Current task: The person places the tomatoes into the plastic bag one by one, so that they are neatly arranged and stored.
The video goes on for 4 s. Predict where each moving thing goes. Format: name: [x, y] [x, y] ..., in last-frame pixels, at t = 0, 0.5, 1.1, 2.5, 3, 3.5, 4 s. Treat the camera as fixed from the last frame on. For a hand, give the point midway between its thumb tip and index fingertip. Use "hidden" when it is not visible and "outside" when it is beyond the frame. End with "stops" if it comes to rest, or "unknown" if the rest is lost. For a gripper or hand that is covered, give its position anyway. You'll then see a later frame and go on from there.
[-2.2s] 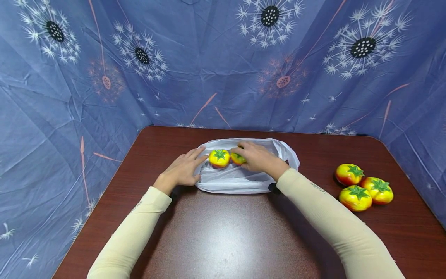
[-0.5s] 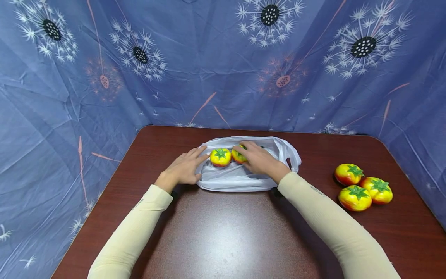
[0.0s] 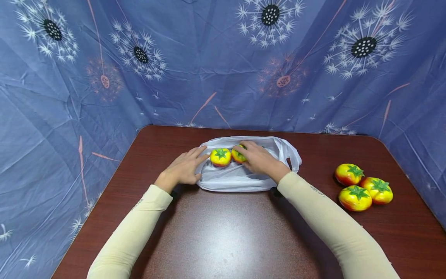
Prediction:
right hand: [242, 156] [245, 154] [265, 149] [322, 152] [339, 158] [349, 164] [352, 170]

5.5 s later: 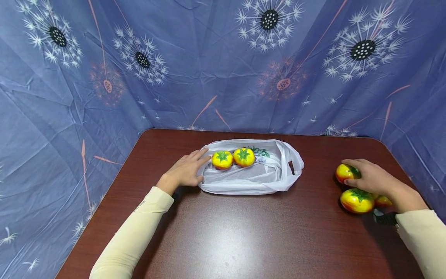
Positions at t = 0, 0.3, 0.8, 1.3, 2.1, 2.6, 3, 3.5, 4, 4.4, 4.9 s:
yellow-red tomato: [348, 174] [346, 170] [342, 163] [335, 155] [310, 149] [287, 150] [275, 149] [271, 151] [270, 154] [268, 159] [267, 160]
right hand: [348, 172] [346, 168] [340, 162] [334, 154] [309, 150] [287, 151] [276, 150] [271, 152] [269, 155] [267, 159] [266, 159]

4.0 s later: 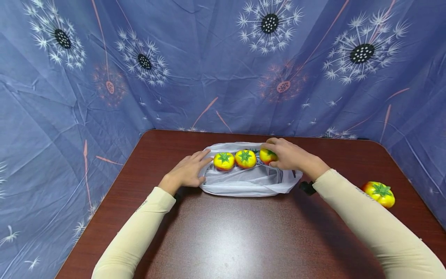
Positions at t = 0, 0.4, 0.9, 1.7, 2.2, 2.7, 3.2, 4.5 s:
yellow-red tomato: [270, 156] [268, 160] [267, 161] stops
right hand: [269, 156] [267, 160] [266, 161] [265, 161] [266, 162] [266, 162] [265, 163] [321, 152]

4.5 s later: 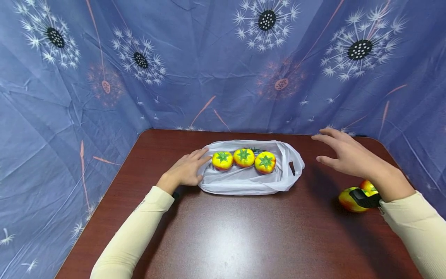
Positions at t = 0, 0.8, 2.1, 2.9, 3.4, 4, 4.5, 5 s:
yellow-red tomato: [354, 199] [354, 199] [354, 200] [352, 198] [349, 188] [338, 179] [326, 171] [309, 166]
right hand: [319, 149] [330, 170] [355, 201] [350, 198] [350, 189] [338, 180] [327, 173] [309, 167]

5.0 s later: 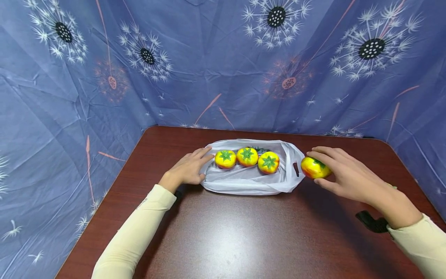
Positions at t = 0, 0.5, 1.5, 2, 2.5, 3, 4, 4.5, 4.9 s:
yellow-red tomato: [316, 167] [295, 167] [252, 175] [246, 173] [242, 174] [233, 175] [235, 175] [238, 173] [239, 173]
right hand: [316, 169] [296, 169] [253, 176] [247, 175] [243, 176] [241, 175] [238, 178] [241, 175] [241, 174]

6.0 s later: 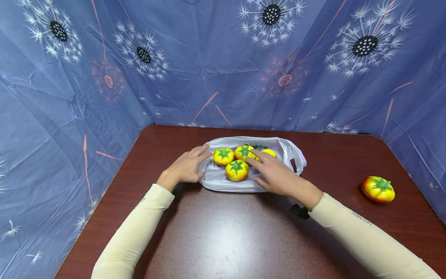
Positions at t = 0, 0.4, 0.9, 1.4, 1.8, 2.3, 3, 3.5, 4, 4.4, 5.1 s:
yellow-red tomato: [378, 189] [378, 189] [378, 189] [378, 189] [378, 189] [377, 187] [376, 185] [375, 184] [369, 171] [356, 163] [339, 160]
right hand: [254, 170] [289, 160] [333, 158] [364, 167] [378, 178] [381, 183] [381, 182] [379, 182] [370, 169] [357, 162] [340, 160]

